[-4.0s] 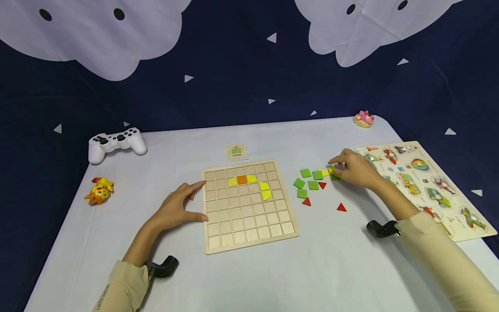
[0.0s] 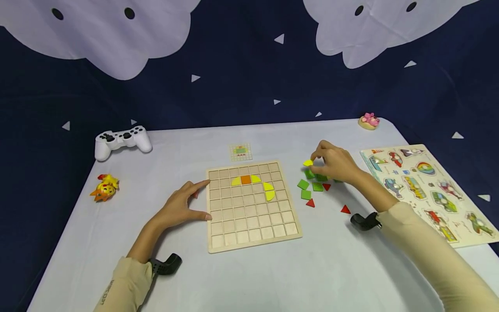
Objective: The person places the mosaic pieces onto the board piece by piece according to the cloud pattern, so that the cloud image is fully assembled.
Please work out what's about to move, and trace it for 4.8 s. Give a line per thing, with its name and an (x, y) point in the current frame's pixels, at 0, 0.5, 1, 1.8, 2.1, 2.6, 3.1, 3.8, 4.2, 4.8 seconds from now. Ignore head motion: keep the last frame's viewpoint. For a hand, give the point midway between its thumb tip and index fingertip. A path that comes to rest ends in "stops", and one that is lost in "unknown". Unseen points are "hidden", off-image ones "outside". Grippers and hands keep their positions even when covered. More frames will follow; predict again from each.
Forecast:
yellow quarter-circle tile: (308, 163) (276, 169) (249, 178) (230, 189) (225, 192) stops
right hand: (312, 166) (281, 171) (253, 179) (234, 190) (227, 191) (227, 193) (228, 191) (279, 173) (314, 169) (331, 175)

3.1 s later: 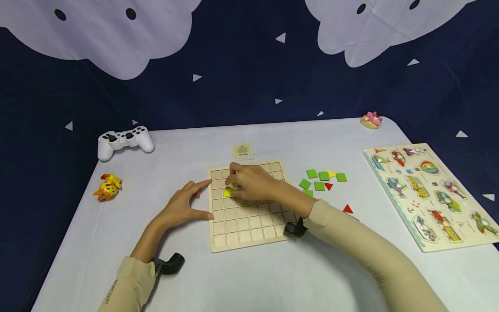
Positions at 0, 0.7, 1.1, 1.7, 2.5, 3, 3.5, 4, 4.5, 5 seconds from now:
yellow quarter-circle tile: (331, 174) (331, 174) (331, 174) (331, 174) (327, 166) (331, 167) (330, 165) (329, 165) (323, 165) (296, 174)
right hand: (229, 190) (281, 173) (316, 169) (333, 174) (331, 168) (334, 164) (334, 166) (334, 167) (327, 168) (301, 177)

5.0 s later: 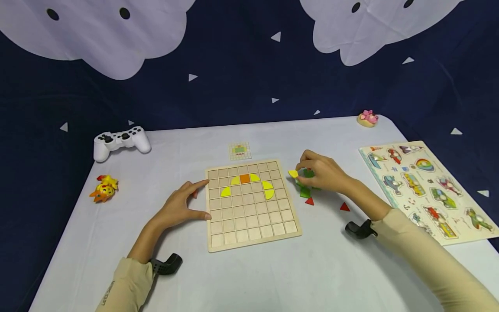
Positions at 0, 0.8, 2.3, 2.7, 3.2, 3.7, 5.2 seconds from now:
yellow quarter-circle tile: (293, 173) (266, 185) (229, 199) stops
right hand: (298, 176) (271, 189) (234, 201) (230, 202) (229, 202) (248, 193) (304, 185)

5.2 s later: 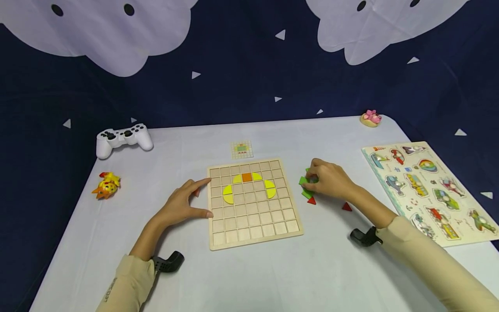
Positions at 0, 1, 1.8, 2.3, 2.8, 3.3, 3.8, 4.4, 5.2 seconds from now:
green square tile: (303, 181) (273, 183) (241, 188) stops
green square tile: (309, 171) (309, 171) (309, 171) (309, 171) (309, 171) (310, 171) (311, 172) (310, 173) (290, 176)
right hand: (306, 184) (275, 186) (243, 190) (239, 190) (245, 183) (291, 174) (311, 172) (312, 175) (292, 180)

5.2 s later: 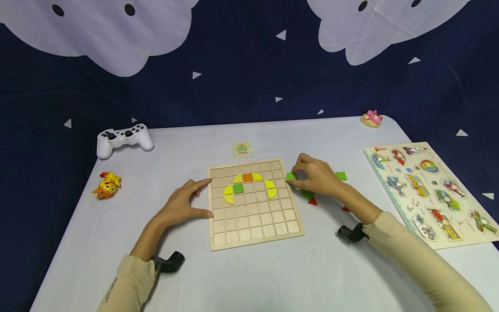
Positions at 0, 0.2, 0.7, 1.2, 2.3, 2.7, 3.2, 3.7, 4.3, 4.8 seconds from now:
green square tile: (291, 177) (284, 178) (267, 183) (253, 185) (249, 186) stops
green square tile: (320, 184) (320, 184) (320, 184) (320, 184) (320, 184) (320, 184) (320, 183) (320, 184) (308, 183) (290, 182)
right hand: (292, 180) (286, 181) (267, 184) (255, 187) (269, 182) (293, 181) (314, 183) (321, 187) (310, 185) (291, 184)

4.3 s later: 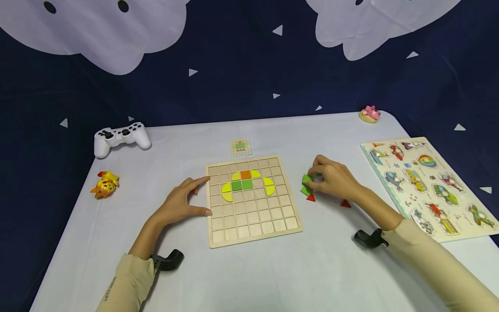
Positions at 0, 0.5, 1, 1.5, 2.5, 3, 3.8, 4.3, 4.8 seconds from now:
green square tile: (306, 179) (288, 179) (268, 182) (259, 182) stops
right hand: (308, 182) (289, 181) (269, 184) (260, 183) (267, 179) (294, 182) (308, 191) stops

